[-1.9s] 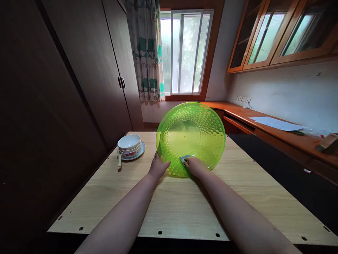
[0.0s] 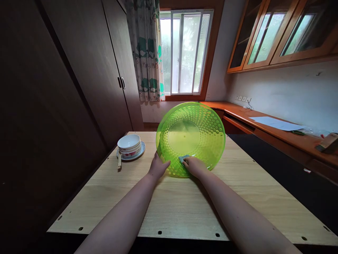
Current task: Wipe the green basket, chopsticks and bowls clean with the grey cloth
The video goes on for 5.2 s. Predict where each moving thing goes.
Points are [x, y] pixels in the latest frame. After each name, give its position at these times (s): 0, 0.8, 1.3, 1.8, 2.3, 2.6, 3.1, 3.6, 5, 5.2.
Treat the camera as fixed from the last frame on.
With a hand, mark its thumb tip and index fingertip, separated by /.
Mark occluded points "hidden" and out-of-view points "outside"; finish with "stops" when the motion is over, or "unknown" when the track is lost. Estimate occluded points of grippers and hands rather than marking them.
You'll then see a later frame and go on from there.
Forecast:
small grey cloth: [184, 159] [186, 158] [190, 156] [182, 159] [191, 156] [179, 161] [182, 161] [187, 158] [184, 163] [189, 160]
right hand: [182, 161]/[184, 163] [184, 161]/[185, 163] [188, 159]/[190, 162] [181, 161]/[181, 161] [190, 159]/[190, 161] [179, 164]/[177, 164] [182, 163]/[182, 165] [186, 161]/[186, 163] [184, 162]/[186, 164] [189, 160]/[190, 162]

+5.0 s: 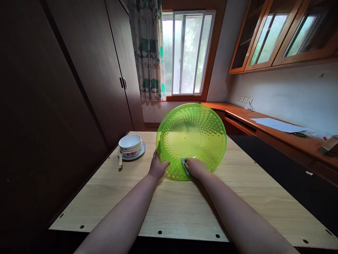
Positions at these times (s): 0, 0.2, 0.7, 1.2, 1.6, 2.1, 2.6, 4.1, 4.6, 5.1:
left hand: [167, 161]/[162, 146] [167, 161]/[162, 146] [169, 160]/[163, 147] [177, 165]/[170, 152] [172, 163]/[167, 149] [168, 162]/[163, 146] [169, 162]/[163, 145] [171, 162]/[165, 149] [168, 162]/[164, 148] [169, 162]/[163, 146]

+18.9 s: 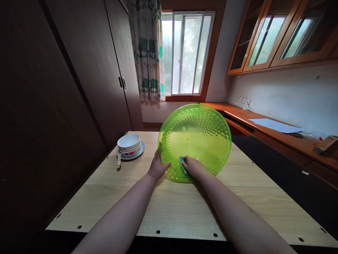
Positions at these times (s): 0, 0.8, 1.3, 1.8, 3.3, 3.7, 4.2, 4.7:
right hand: [183, 162]/[185, 160] [187, 161]/[188, 162] [180, 164]/[179, 164] [186, 163]/[186, 165] stops

